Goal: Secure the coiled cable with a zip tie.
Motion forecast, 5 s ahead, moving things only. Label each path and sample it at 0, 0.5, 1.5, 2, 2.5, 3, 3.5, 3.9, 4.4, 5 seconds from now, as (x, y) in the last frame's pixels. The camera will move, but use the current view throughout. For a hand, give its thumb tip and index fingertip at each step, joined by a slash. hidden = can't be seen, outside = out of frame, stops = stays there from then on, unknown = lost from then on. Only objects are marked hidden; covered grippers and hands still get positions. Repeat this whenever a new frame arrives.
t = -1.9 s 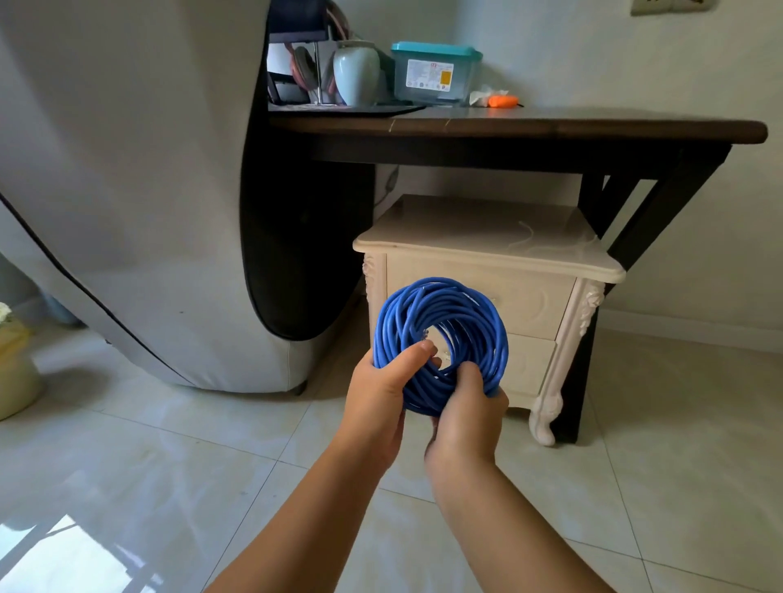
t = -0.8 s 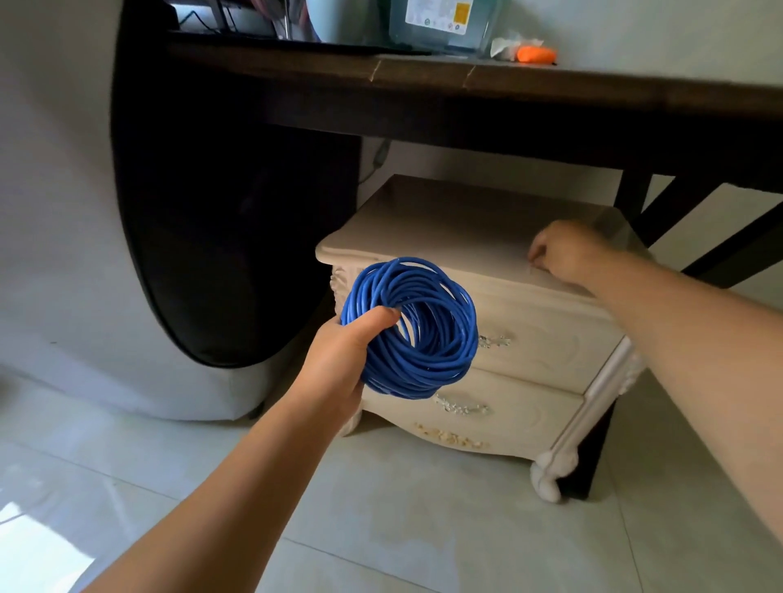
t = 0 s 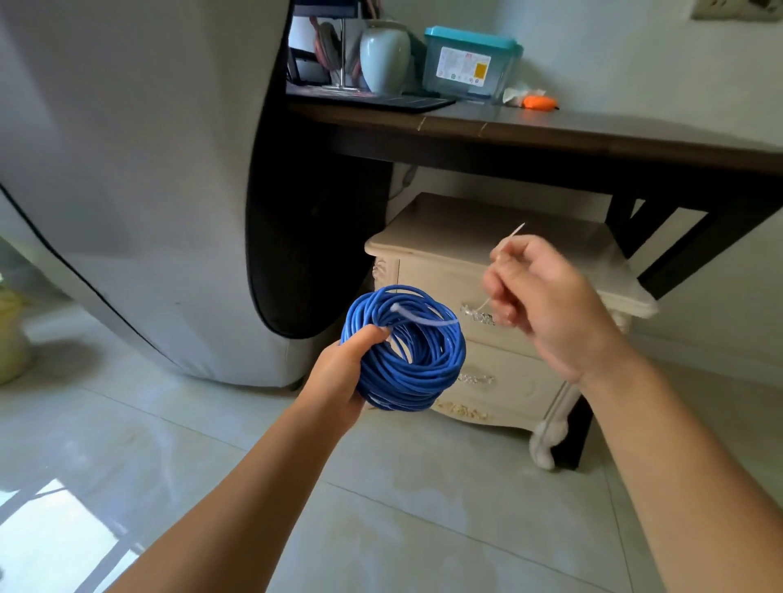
coiled blue cable: (404, 348) (414, 431) (385, 434) (384, 432) (385, 432) (396, 433) (394, 431) (383, 419) (373, 419) (376, 416)
white zip tie: (475, 308) (437, 422) (347, 392) (388, 389) (381, 393) (390, 400) (391, 399) (391, 387) (386, 398) (382, 385)
left hand: (391, 337)/(390, 346) (404, 415)/(409, 409) (412, 460)/(348, 345) (415, 440)/(381, 359) (368, 404)/(384, 357) (375, 403)/(397, 358) (376, 406)/(396, 359) (424, 460)/(412, 369) (418, 421)/(388, 353) (411, 420)/(397, 357)
right hand: (493, 266)/(489, 269) (449, 393)/(442, 402) (409, 418)/(392, 417) (397, 403)/(386, 406) (389, 405)/(384, 416) (401, 417)/(399, 429) (400, 408)/(398, 423) (400, 404)/(413, 416) (411, 400)/(404, 402) (410, 398)/(400, 399)

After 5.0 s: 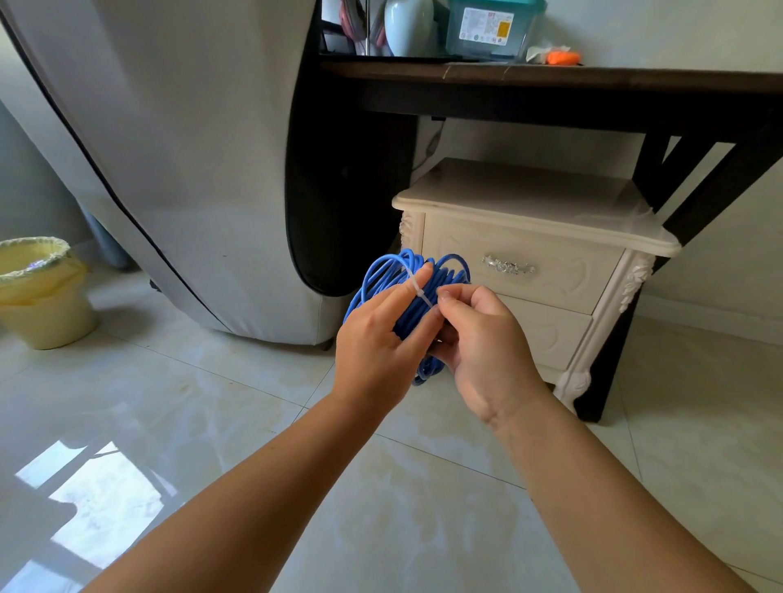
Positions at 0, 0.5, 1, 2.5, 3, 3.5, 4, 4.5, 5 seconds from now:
coiled blue cable: (410, 308) (426, 317) (449, 296) (489, 253) (466, 278) (437, 349) (419, 323) (419, 335) (428, 338)
white zip tie: (415, 281) (384, 288) (393, 286) (508, 274) (496, 297) hidden hidden hidden hidden
white zip tie: hidden hidden hidden (626, 192) (546, 217) (445, 323) (416, 313) (440, 297) (441, 301)
left hand: (441, 305)/(428, 258) (424, 318)/(394, 265) (433, 314)/(438, 286) (482, 246)/(470, 232) (453, 277)/(440, 270) (431, 347)/(426, 335) (425, 335)/(393, 276) (401, 301)/(406, 273) (412, 296)/(421, 283)
right hand: (439, 295)/(431, 294) (465, 280)/(489, 264) (459, 310)/(459, 301) (594, 216)/(590, 220) (568, 182)/(554, 182) (461, 293)/(443, 308) (430, 304)/(416, 307) (439, 307)/(432, 307) (438, 313)/(433, 308)

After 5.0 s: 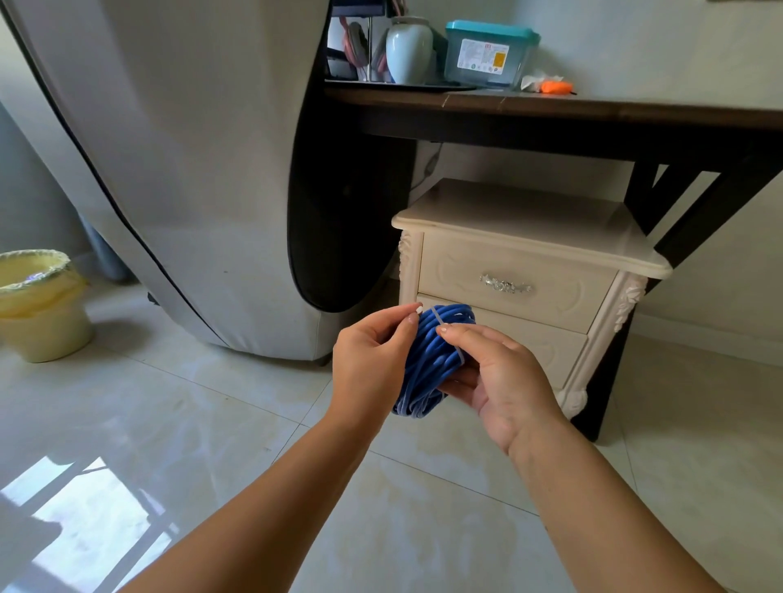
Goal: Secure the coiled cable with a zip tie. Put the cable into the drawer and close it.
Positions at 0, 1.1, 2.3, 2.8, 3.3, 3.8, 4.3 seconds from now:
coiled blue cable: (428, 358) (437, 348) (441, 341) (435, 338) (431, 328) stops
white zip tie: (440, 322) (435, 322) (444, 320) (436, 323) (430, 312) (426, 307) (435, 306)
left hand: (412, 317)/(421, 304) (421, 317)/(429, 302) (462, 371)/(452, 312) (458, 354)/(431, 300) (444, 341)/(427, 292) (437, 338)/(425, 296) (445, 361)/(423, 292)
right hand: (438, 334)/(433, 329) (439, 335)/(437, 333) (446, 331)/(444, 331) (448, 320)/(451, 306) (435, 326)/(447, 307) (431, 324)/(444, 306) (476, 286)/(452, 284)

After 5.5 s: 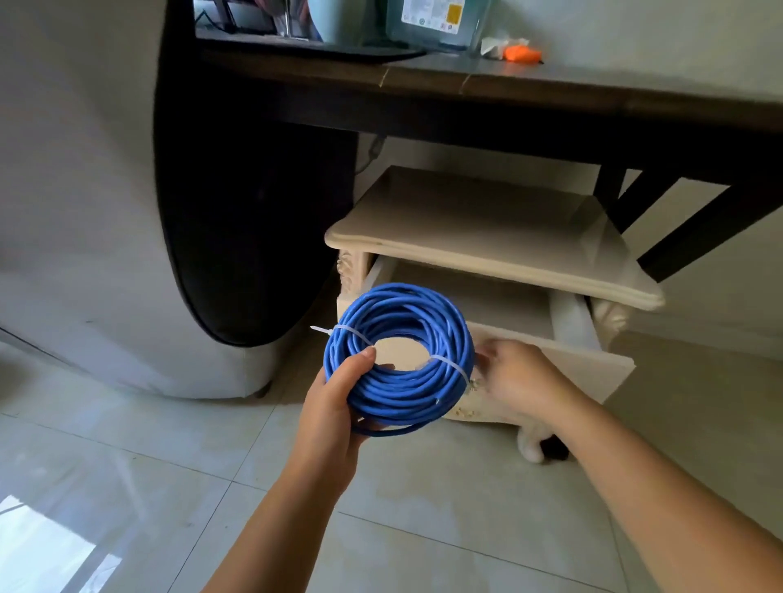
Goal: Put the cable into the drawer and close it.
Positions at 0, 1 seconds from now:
coiled blue cable: (399, 358) (483, 322)
cream drawer with silver handle: (489, 373) (464, 390)
left hand: (381, 354)/(376, 354) (456, 295)/(456, 316)
right hand: (468, 346)/(457, 361) (495, 287)/(501, 309)

